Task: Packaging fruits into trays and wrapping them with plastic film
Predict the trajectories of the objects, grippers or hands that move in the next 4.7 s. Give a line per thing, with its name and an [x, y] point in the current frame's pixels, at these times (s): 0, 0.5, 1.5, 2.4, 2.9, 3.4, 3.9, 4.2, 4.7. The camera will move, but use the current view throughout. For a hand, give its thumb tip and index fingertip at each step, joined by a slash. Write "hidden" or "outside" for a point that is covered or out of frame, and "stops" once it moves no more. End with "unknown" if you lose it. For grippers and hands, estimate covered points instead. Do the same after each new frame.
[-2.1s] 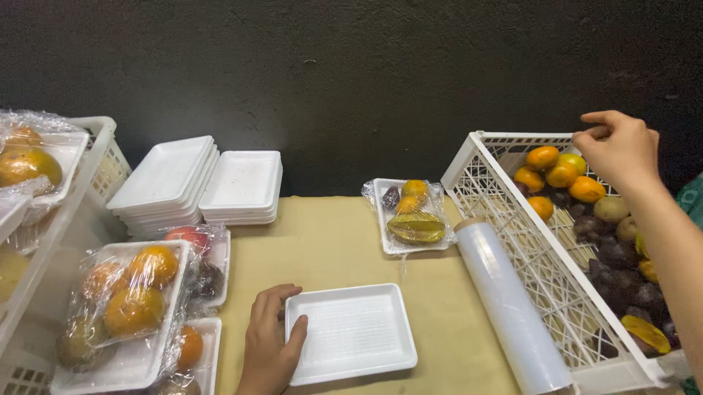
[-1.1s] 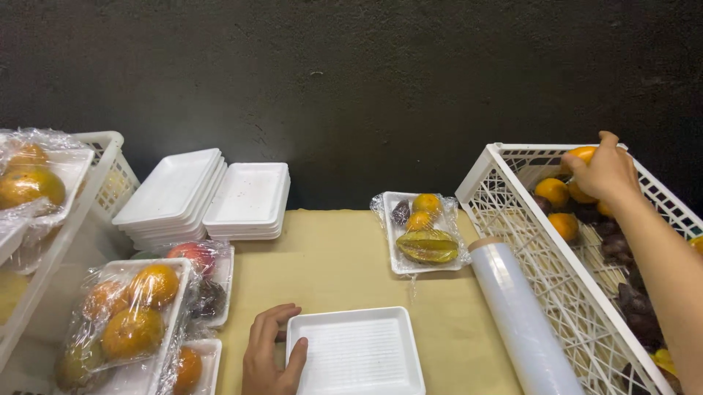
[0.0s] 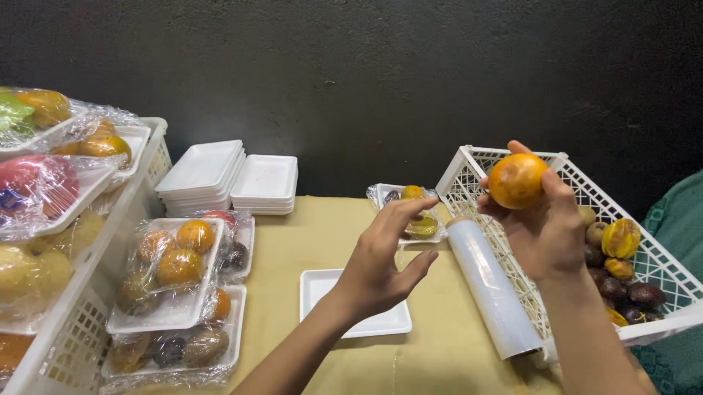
orange with brown blemishes: [517, 181] [447, 220] [354, 240] [324, 279] [323, 284] stops
left hand: [432, 251]/[434, 204] [443, 250]/[451, 192] [356, 265]/[344, 215] [320, 302]/[318, 261] [318, 308]/[317, 267] [325, 305]/[321, 271] [328, 303]/[321, 265] [334, 299]/[319, 252] [366, 293]/[365, 253]
right hand: [546, 173]/[511, 146] [455, 222]/[450, 193] [355, 265]/[366, 214] [327, 296]/[333, 263] [328, 302]/[333, 268] [331, 300]/[333, 270] [421, 273]/[417, 229] [526, 203]/[523, 180] [539, 202]/[543, 182]

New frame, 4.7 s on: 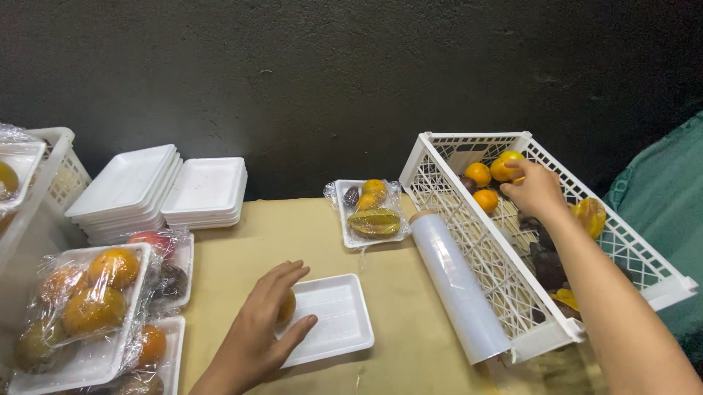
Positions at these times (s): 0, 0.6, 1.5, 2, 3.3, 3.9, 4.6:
small bright orange: [485, 201] [482, 198] [504, 172] [452, 234] [315, 286] [311, 298] [308, 298]
left hand: [312, 318]/[308, 272] [367, 304]/[368, 267] [428, 258]/[434, 222] [438, 251]/[455, 233] [274, 337]/[273, 286] [274, 337]/[276, 292] [298, 327]/[303, 284]
right hand: [502, 187]/[507, 164] [482, 210]/[479, 184] [501, 188]/[512, 162] [449, 269]/[470, 212] [305, 314]/[313, 265] [305, 324]/[310, 281] [356, 295]/[360, 246]

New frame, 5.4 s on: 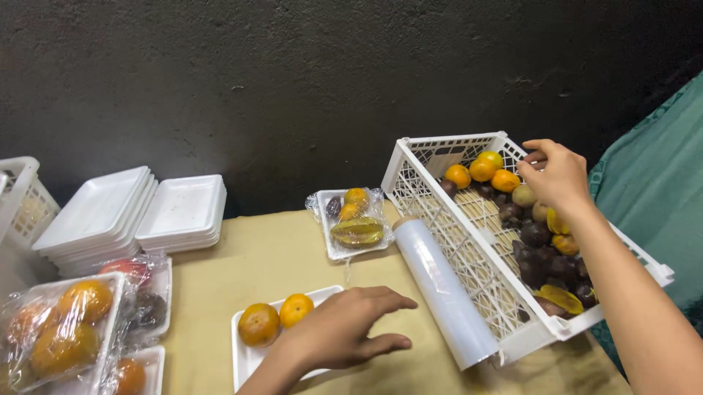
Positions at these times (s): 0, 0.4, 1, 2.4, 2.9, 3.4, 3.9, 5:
yellowish orange: [482, 169] [482, 169] [476, 165] [382, 253] [283, 321] [274, 364] [275, 362] [282, 354]
left hand: [409, 344]/[413, 307] [446, 304]/[448, 282] [431, 286]/[437, 272] [381, 246]/[394, 230] [289, 358]/[276, 291] [277, 388]/[272, 343] [280, 387]/[274, 343] [278, 384]/[280, 334]
right hand: [522, 164]/[523, 147] [495, 164]/[497, 142] [482, 178]/[484, 159] [401, 271]/[402, 219] [289, 346]/[294, 286] [275, 386]/[277, 342] [279, 382]/[282, 344] [480, 214]/[479, 192]

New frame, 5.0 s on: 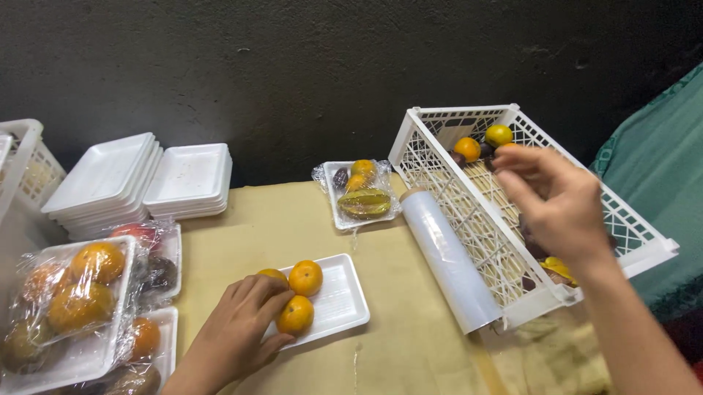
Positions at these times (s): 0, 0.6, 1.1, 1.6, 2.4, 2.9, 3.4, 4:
brown kiwi: [532, 172] [532, 172] [527, 167] [531, 136] [409, 201] [337, 284] [330, 311] [334, 307]
left hand: [292, 341]/[294, 295] [301, 328]/[296, 292] [304, 324]/[296, 288] [392, 233]/[395, 196] [404, 211]/[401, 168] [336, 294]/[336, 263] [324, 319]/[321, 293] [331, 324]/[327, 290]
right hand: [497, 177]/[497, 156] [537, 127]/[537, 116] [514, 173]/[544, 142] [520, 143]/[535, 122] [402, 228]/[416, 179] [337, 304]/[338, 260] [348, 327]/[332, 294] [358, 312]/[351, 284]

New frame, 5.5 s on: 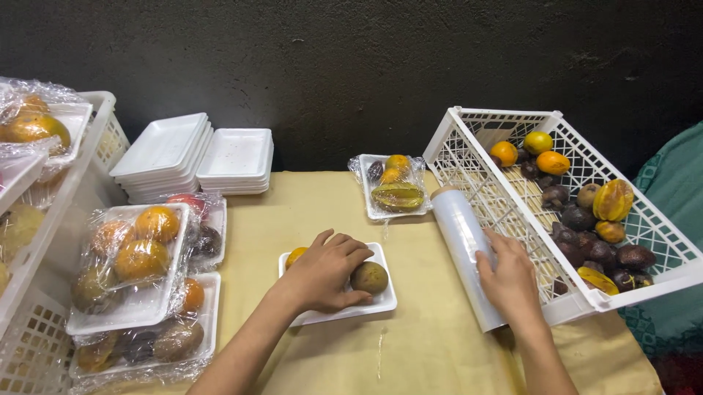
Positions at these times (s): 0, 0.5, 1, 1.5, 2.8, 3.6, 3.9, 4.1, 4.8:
roll of plastic film: [471, 258] [467, 258] [434, 239] [427, 241] [418, 235] [423, 234] stops
left hand: [366, 301]/[367, 259] [396, 274]/[395, 232] [440, 250]/[406, 192] [401, 212]/[394, 189] [398, 226]/[392, 229] [391, 242]/[392, 237] [394, 248]/[399, 241] [402, 251]/[402, 245] [389, 244]/[394, 245]
right hand: [480, 255]/[486, 231] [458, 269]/[490, 231] [436, 271]/[463, 225] [439, 256]/[454, 217] [418, 252]/[446, 210] [441, 240]/[433, 210] [451, 234]/[434, 215] [452, 236]/[436, 215] [443, 238]/[440, 206]

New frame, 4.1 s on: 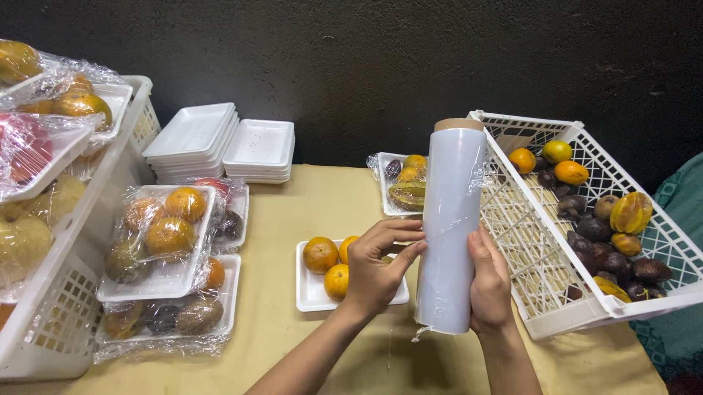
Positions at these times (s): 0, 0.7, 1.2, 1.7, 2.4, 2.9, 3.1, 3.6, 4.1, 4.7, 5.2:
roll of plastic film: [450, 227] [450, 226] [450, 222] [454, 222] [467, 211] [474, 208] [470, 209] [469, 214] [479, 208] [491, 204] [459, 218]
left hand: [424, 243]/[424, 238] [413, 235]/[416, 237] [437, 246]/[429, 235] [412, 228]/[415, 232] [429, 263]/[415, 269] [415, 289]/[427, 268] [414, 295]/[423, 271] [422, 304]/[429, 282] [402, 280]/[412, 281] [389, 306]/[393, 315] [434, 223]/[425, 226]
right hand: [473, 233]/[457, 213] [465, 234]/[462, 205] [457, 235]/[474, 204] [440, 236]/[475, 198] [457, 219]/[473, 192] [466, 213]/[477, 193] [462, 213]/[506, 171] [473, 209]/[502, 169] [487, 204]/[520, 165] [488, 204]/[531, 164] [472, 217]/[494, 173]

